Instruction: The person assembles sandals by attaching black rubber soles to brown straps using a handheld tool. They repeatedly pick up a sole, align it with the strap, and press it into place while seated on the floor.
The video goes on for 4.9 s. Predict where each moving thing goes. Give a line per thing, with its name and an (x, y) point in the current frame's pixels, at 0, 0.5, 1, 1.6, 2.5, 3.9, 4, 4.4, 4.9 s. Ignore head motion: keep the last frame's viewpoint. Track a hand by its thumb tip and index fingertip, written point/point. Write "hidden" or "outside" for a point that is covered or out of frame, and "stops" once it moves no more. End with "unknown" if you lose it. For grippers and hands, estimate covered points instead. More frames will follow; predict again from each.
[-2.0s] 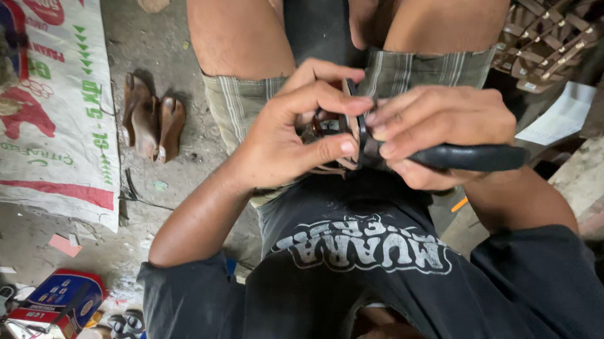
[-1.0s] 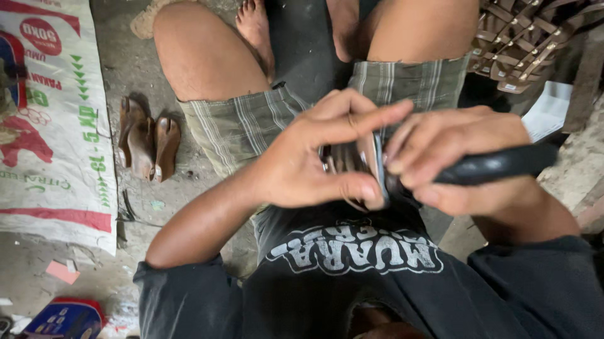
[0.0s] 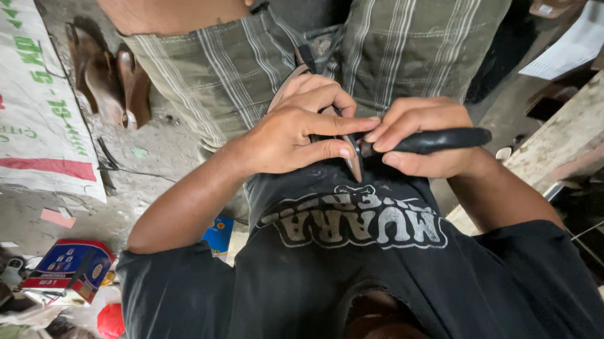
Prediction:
tan strapped sandal with black sole: (343, 146) (334, 125) (339, 130) (322, 92) (336, 118) (327, 104) (322, 107) (328, 111) (337, 108)
black-handled hand tool: (432, 141) (431, 147) (440, 152) (399, 168) (430, 156) (444, 122) (438, 119) (436, 131) (442, 128)
left hand: (348, 160)/(374, 128) (348, 166)/(356, 87) (349, 171)/(365, 82) (334, 131)/(299, 3) (343, 168)/(343, 90) (322, 130)/outside (310, 109)/outside (329, 147)/(300, 40) (333, 154)/(330, 54)
right hand: (385, 156)/(383, 146) (387, 157)/(388, 149) (387, 167)/(383, 152) (350, 166)/(371, 130) (384, 175)/(385, 162) (387, 146)/(384, 132) (378, 143)/(376, 130) (379, 152)/(377, 139) (375, 159)/(372, 143)

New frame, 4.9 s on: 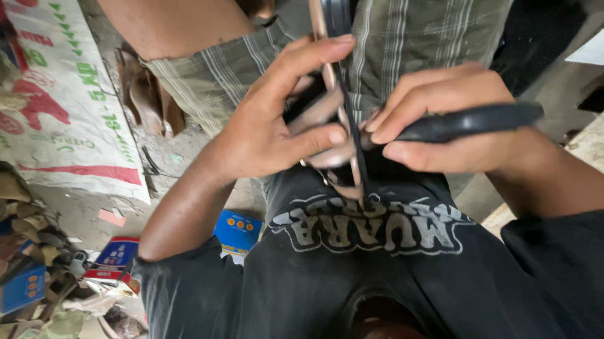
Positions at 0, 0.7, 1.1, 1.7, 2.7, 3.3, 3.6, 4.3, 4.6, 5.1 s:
tan strapped sandal with black sole: (340, 108) (317, 119) (325, 117) (322, 116) (335, 131) (338, 126) (347, 131) (303, 48) (325, 56) (322, 58)
black-handled hand tool: (455, 123) (415, 155) (427, 167) (433, 143) (455, 120) (462, 114) (479, 107) (470, 101) hidden hidden
left hand: (340, 155)/(327, 54) (328, 181)/(291, 79) (336, 183)/(308, 82) (332, 176)/(297, 53) (330, 151)/(308, 55) (326, 128)/(315, 50) (334, 136)/(333, 49) (220, 39)/outside (248, 60)/(147, 13) (252, 77)/(144, 31)
right hand: (382, 159)/(380, 143) (362, 179)/(362, 172) (368, 189)/(364, 175) (380, 170)/(375, 158) (378, 164)/(371, 148) (386, 141)/(383, 123) (388, 151)/(379, 133) (427, 97)/(446, 63) (465, 79)/(494, 50) (467, 73)/(496, 44)

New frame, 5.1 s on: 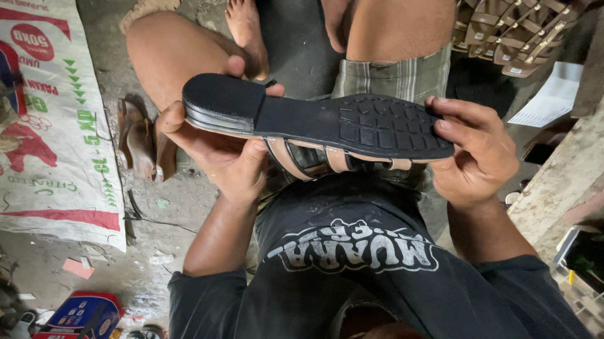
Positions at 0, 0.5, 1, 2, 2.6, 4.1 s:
tan strapped sandal with black sole: (319, 127) (316, 130) (317, 125) (308, 103) (348, 46) hidden
left hand: (266, 139)/(188, 105) (270, 148)/(189, 118) (296, 149)/(217, 117) (313, 103)/(307, 73) (329, 80)/(315, 72) outside
right hand: (422, 140)/(439, 122) (421, 138)/(439, 117) (407, 150)/(410, 129) (367, 131)/(358, 127) (402, 124)/(396, 94) unknown

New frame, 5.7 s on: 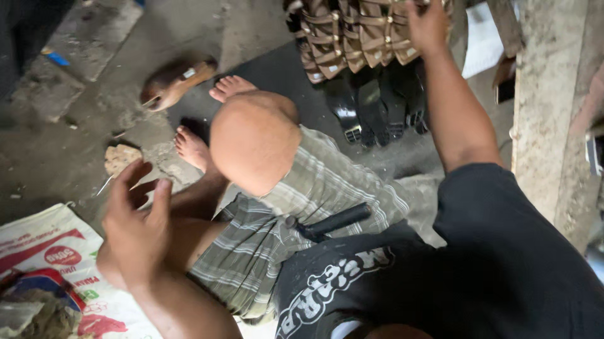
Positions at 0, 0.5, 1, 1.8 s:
black rubber sole: hidden hidden outside (6, 16)
left hand: (165, 181)/(138, 160) (144, 180)/(107, 156) outside outside

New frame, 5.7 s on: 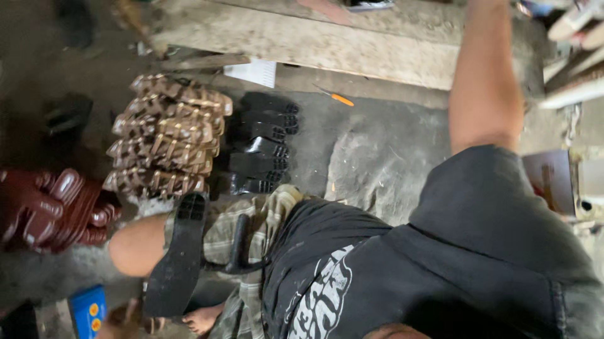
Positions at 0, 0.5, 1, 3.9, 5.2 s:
black rubber sole: (179, 256) (179, 256) (179, 256) (179, 256) (196, 232)
left hand: (120, 285)/(135, 285) (143, 292)/(133, 301) (61, 284)/(46, 286) outside outside

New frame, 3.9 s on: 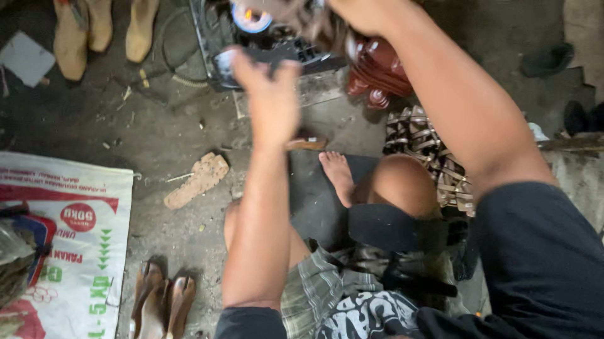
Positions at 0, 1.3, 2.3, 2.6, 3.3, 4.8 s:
black rubber sole: (401, 229) (464, 289) (417, 319) (408, 322) outside (442, 311)
brown strapped sandal upper: (307, 21) (408, 326) outside outside (384, 330) (451, 299)
left hand: (298, 67)/(238, 43) (383, 314)/(376, 270) outside/(404, 318) outside/(403, 317) outside/(391, 312) (442, 335)/(404, 300)
right hand: (334, 19)/(335, 17) (498, 330)/(489, 290) (439, 336)/(429, 304) outside/(424, 309) outside/(413, 325) (477, 318)/(492, 305)

